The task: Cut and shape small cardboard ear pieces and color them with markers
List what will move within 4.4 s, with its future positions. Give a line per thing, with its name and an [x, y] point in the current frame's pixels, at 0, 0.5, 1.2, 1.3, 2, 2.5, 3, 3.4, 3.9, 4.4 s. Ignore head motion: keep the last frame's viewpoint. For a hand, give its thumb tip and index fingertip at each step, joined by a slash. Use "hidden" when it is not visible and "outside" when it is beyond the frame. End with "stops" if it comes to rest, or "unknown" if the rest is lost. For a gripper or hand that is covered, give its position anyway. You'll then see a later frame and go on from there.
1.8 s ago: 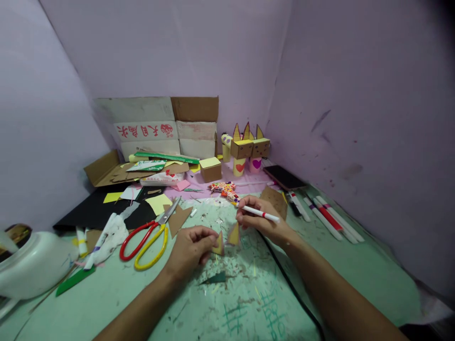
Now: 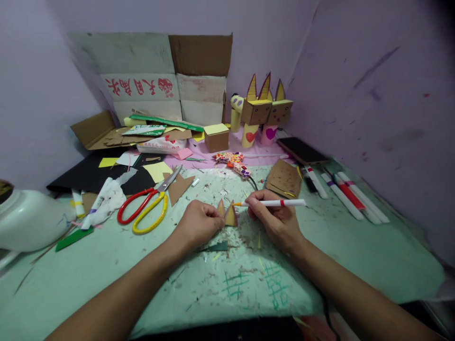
white marker with red band: [272, 203] [268, 207] [268, 206] [268, 206] [266, 208] [264, 209] [267, 205] [267, 205] [289, 191] [243, 202]
left hand: [223, 223]/[222, 230] [223, 223]/[223, 230] [223, 223]/[222, 231] [223, 223]/[223, 230] [223, 223]/[222, 231] [223, 224]/[222, 231] [222, 223]/[222, 230] [222, 223]/[223, 230] [232, 219]/[227, 231] unknown
right hand: [249, 200]/[248, 208] [246, 205]/[246, 214] [246, 204]/[246, 214] [246, 204]/[246, 213] [245, 207]/[245, 216] [243, 211]/[243, 218] [247, 204]/[247, 214] [246, 205]/[245, 214] [267, 184]/[262, 192] [231, 217]/[226, 188]

